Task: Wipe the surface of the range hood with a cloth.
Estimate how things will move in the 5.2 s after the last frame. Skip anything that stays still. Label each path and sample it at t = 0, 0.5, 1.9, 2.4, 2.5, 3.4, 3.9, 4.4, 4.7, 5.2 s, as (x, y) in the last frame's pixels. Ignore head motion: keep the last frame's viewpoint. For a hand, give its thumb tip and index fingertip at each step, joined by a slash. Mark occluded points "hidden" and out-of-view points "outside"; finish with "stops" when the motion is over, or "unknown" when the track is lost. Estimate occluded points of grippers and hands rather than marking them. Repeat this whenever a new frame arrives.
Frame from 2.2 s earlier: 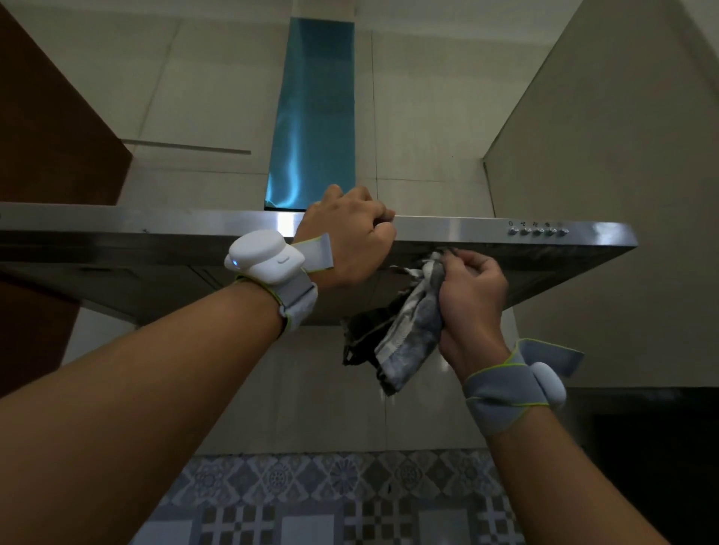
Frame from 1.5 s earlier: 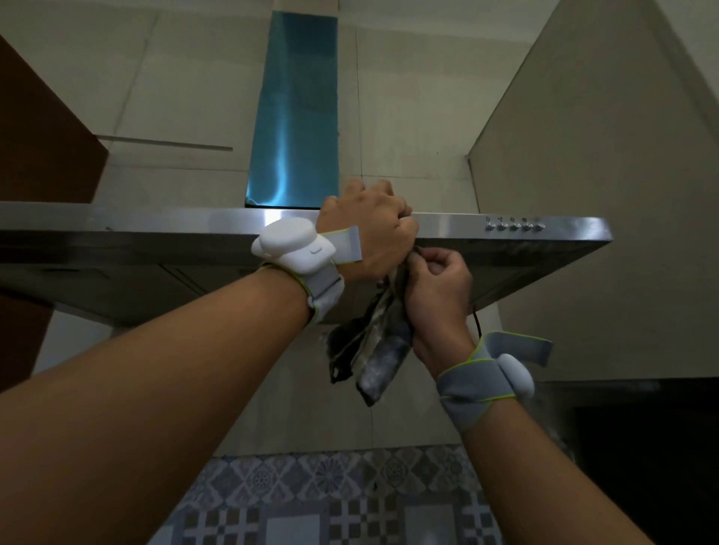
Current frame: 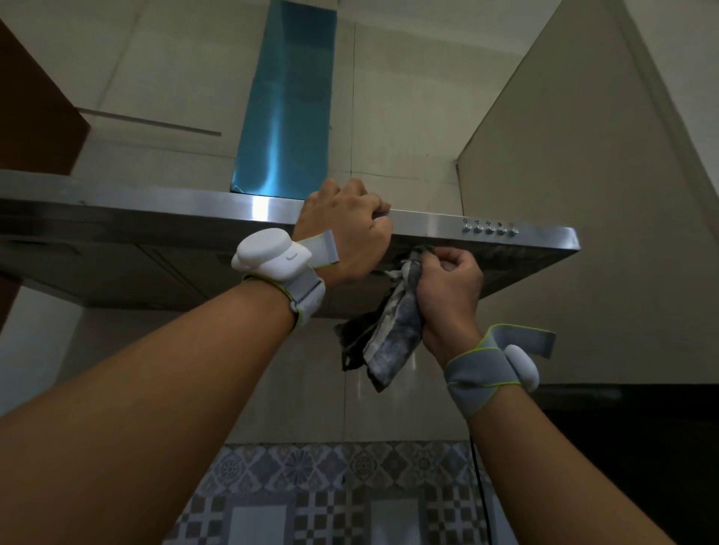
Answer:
gray plaid cloth: (386, 323) (412, 320) (441, 319) (454, 323) (449, 325) (478, 326) (496, 320) (514, 317) (502, 319) (441, 326)
left hand: (382, 211)/(389, 201) (414, 211)/(414, 211) (427, 218)/(426, 208) (457, 224)/(454, 209) (456, 225)/(453, 208) stops
right hand: (426, 252)/(430, 249) (456, 250)/(461, 250) (487, 250)/(495, 250) (499, 251)/(505, 252) (491, 255)/(498, 255) (515, 257)/(521, 258) (539, 261)/(543, 261) (565, 256)/(574, 257) (552, 256)/(558, 256) (481, 262)/(485, 263)

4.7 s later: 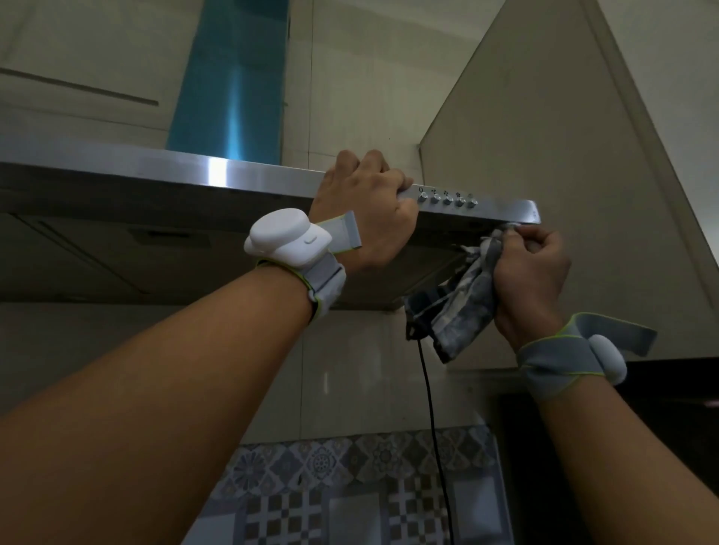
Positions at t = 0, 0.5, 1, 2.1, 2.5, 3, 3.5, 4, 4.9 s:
gray plaid cloth: (461, 299) (397, 308) (405, 305) (456, 299) (448, 307) (455, 301) (517, 213) (502, 238) (460, 232)
left hand: (405, 192)/(408, 174) (403, 192)/(407, 176) (403, 189)/(407, 172) (409, 190)/(407, 177) (405, 189)/(407, 177) (405, 189)/(406, 174) (405, 190)/(405, 174) (406, 190)/(402, 180) (399, 191)/(399, 190)
right hand: (512, 229)/(518, 228) (438, 237)/(443, 237) (450, 235)/(455, 233) (506, 250)/(508, 246) (487, 257)/(488, 251) (499, 249)/(499, 243) (536, 111)/(560, 121) (495, 214)/(489, 205) (449, 221)/(476, 219)

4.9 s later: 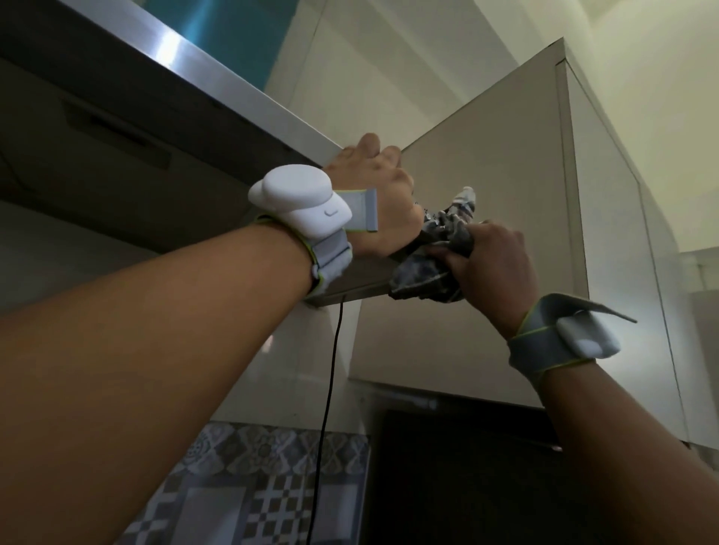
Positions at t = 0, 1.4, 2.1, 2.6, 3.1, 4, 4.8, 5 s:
gray plaid cloth: (434, 256) (393, 253) (398, 247) (387, 245) (357, 226) (299, 196) (274, 183) (221, 155)
left hand: (408, 198)/(398, 197) (362, 142)/(345, 153) (265, 109)/(237, 68) (276, 106)/(231, 55) (264, 98)/(230, 66) (149, 30)/outside outside outside
right hand: (429, 242)/(450, 250) (376, 209)/(398, 197) (375, 226)/(398, 206) (370, 219)/(393, 209) (335, 201)/(365, 185) (277, 161)/(317, 146) (250, 142)/(287, 127) (204, 98)/(239, 78)

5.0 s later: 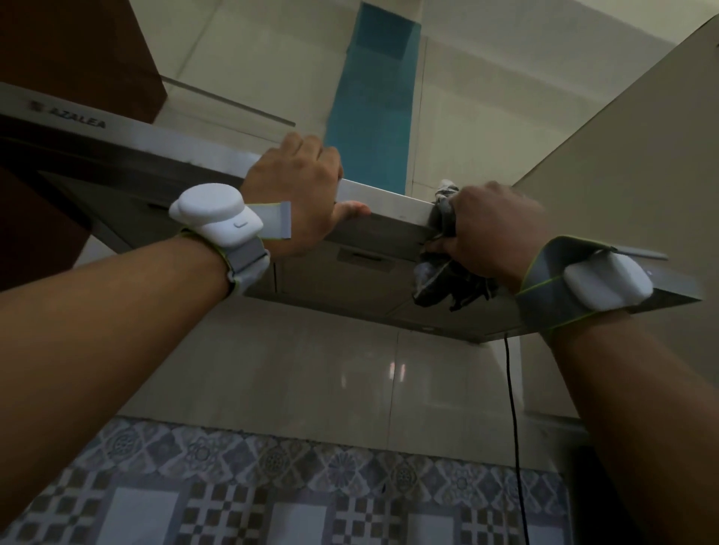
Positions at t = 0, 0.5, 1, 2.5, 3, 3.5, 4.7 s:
gray plaid cloth: (447, 264) (425, 261) (426, 262) (332, 256) (335, 244) (261, 222) (328, 225)
left hand: (370, 202)/(328, 172) (342, 200)/(312, 175) (319, 194)/(284, 163) (295, 185)/(253, 161) (230, 175)/(209, 135) (227, 189)/(209, 122) (209, 149)/(207, 142)
right hand: (434, 232)/(451, 210) (428, 220)/(435, 203) (429, 218)/(432, 210) (341, 178)/(340, 175) (347, 181)/(348, 177) (270, 162)/(275, 155) (348, 215)/(327, 161)

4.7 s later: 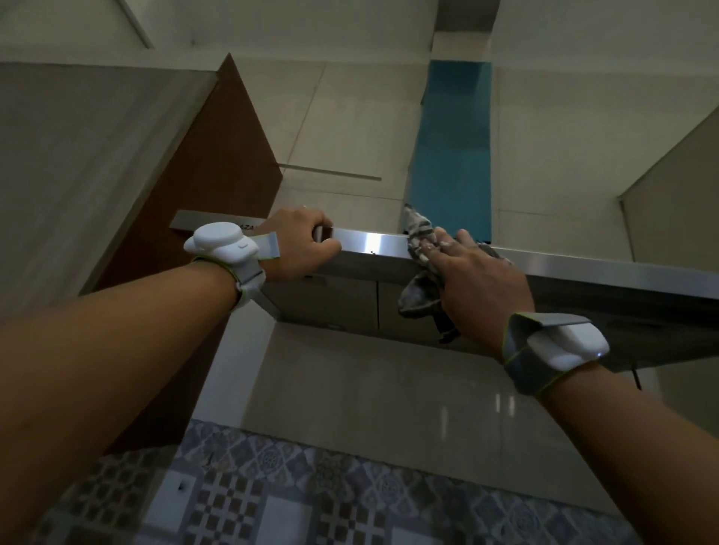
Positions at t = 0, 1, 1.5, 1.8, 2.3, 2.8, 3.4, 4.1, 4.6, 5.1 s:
gray plaid cloth: (425, 281) (405, 392) (393, 444) (435, 487) (376, 506) (329, 533) outside outside outside outside
left hand: (336, 239)/(330, 229) (415, 368)/(393, 355) (400, 369)/(393, 368) (396, 363)/(385, 362) (365, 469)/(353, 448) (313, 476)/(309, 470) outside (279, 539)/(284, 531) outside outside
right hand: (440, 272)/(420, 231) (414, 320)/(405, 325) (390, 438)/(405, 398) (382, 463)/(392, 418) (367, 455)/(377, 449) (331, 482)/(330, 481) outside (314, 535)/(311, 521) unknown

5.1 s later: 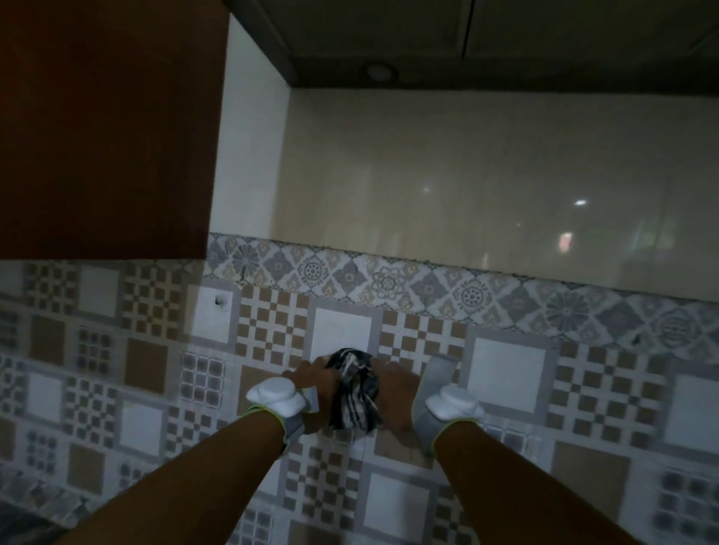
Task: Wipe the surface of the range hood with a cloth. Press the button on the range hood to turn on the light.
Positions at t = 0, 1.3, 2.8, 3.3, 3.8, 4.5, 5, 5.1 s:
gray plaid cloth: (354, 390) (512, 439) hidden hidden hidden hidden hidden hidden
left hand: (332, 393)/(335, 368) outside unknown
right hand: (372, 393)/(370, 363) outside unknown

